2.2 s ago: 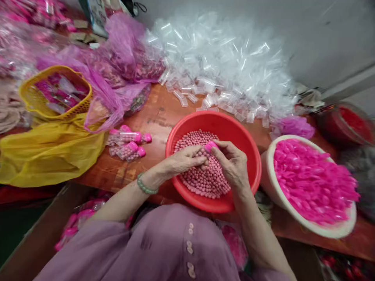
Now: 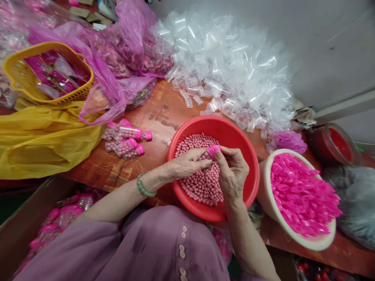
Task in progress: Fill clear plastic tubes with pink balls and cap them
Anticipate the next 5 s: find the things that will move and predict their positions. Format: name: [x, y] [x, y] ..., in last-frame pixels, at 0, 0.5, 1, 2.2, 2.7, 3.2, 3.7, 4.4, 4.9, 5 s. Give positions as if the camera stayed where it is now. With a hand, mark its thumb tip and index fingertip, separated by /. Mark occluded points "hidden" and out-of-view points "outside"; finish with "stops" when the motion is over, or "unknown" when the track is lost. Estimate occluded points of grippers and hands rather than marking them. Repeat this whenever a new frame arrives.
clear plastic tube of pink balls: [207, 155] [205, 157] hidden [208, 157] [206, 156] [212, 162] [211, 161] [210, 160] stops
right hand: [216, 152]/[217, 149] [213, 156]/[213, 152] [218, 151]/[220, 149] [216, 156]/[215, 151] [202, 165]/[214, 146] [203, 164]/[218, 144] [204, 167]/[215, 143] [218, 154]/[217, 151] [200, 170]/[211, 148] [199, 170]/[210, 146]

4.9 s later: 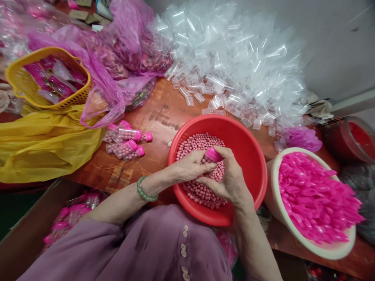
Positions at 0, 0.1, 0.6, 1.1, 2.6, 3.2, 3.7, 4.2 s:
clear plastic tube of pink balls: [207, 162] [208, 164] [209, 167] [202, 169] [211, 168] [208, 167] [203, 168] [202, 170]
pink plastic cap: [213, 155] [213, 154] [213, 157] [207, 157] [216, 164] [216, 163] [207, 163] [204, 161]
left hand: [222, 167]/[213, 168] [225, 168]/[212, 169] [226, 172]/[215, 170] [214, 143]/[212, 163] [219, 171]/[221, 173] [221, 175]/[224, 171] [219, 179]/[213, 176] [217, 177]/[217, 172]
right hand: [199, 173]/[211, 150] [199, 172]/[210, 148] [205, 171]/[211, 150] [198, 169]/[205, 147] [217, 165]/[212, 158] [218, 162]/[214, 160] [210, 162]/[206, 160] [195, 177]/[202, 153]

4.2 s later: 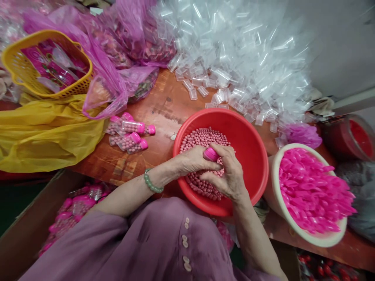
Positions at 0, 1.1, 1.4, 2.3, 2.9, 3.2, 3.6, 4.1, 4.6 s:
clear plastic tube of pink balls: [209, 162] [210, 160] [208, 157] [205, 163] [199, 157] [155, 147] [108, 137] stops
pink plastic cap: [211, 154] [214, 149] [212, 146] [208, 152] [201, 147] [160, 143] [116, 138] stops
left hand: [222, 170]/[222, 166] [219, 134]/[218, 153] [211, 126]/[220, 153] unknown
right hand: [201, 169]/[208, 146] [205, 163]/[217, 139] [204, 164]/[216, 140] [202, 165]/[206, 142] [205, 164]/[217, 138] [214, 162]/[216, 151] [209, 162]/[208, 153] [214, 162]/[213, 156] [239, 146]/[226, 141]

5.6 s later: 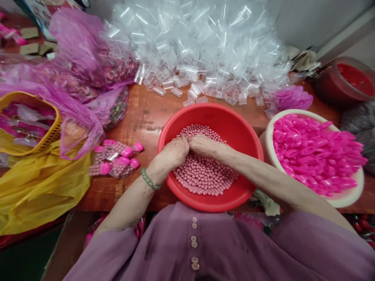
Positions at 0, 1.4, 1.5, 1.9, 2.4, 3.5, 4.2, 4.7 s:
clear plastic tube: hidden [204, 154] [203, 155] [201, 151] [211, 156] [216, 155] [220, 160] [217, 161]
pink plastic cap: hidden hidden hidden hidden hidden [236, 153] [229, 149] [224, 152]
left hand: [178, 150]/[184, 137] [211, 161]/[212, 161] [210, 160]/[209, 161] [209, 154]/[206, 151] [218, 162]/[214, 156] [239, 159]/[227, 157] [239, 176]/[230, 168] [236, 171]/[225, 167]
right hand: [190, 147]/[186, 149] [209, 161]/[210, 156] [208, 160]/[212, 157] [240, 161]/[240, 159] [306, 146]/[311, 146] [228, 170]/[236, 158] [228, 156]/[235, 148] [225, 155]/[229, 151]

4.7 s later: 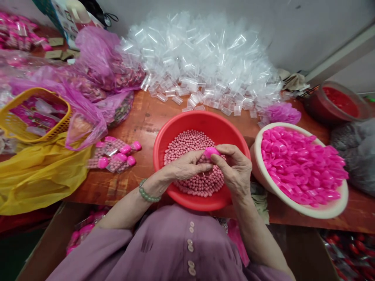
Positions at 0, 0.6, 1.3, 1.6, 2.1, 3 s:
clear plastic tube: [204, 159] [204, 163] [207, 170] [206, 172] [204, 173] hidden
pink plastic cap: [211, 152] [210, 158] [209, 158] [208, 159] [206, 161] [119, 144]
left hand: [220, 168]/[212, 166] [217, 172]/[209, 171] [220, 171]/[210, 173] [217, 163]/[212, 175] [211, 148]/[211, 160] [128, 138]/[122, 137]
right hand: [212, 155]/[215, 151] [212, 162]/[209, 157] [200, 174]/[207, 148] [199, 173]/[206, 150] [197, 173]/[199, 151] [210, 161]/[208, 155]

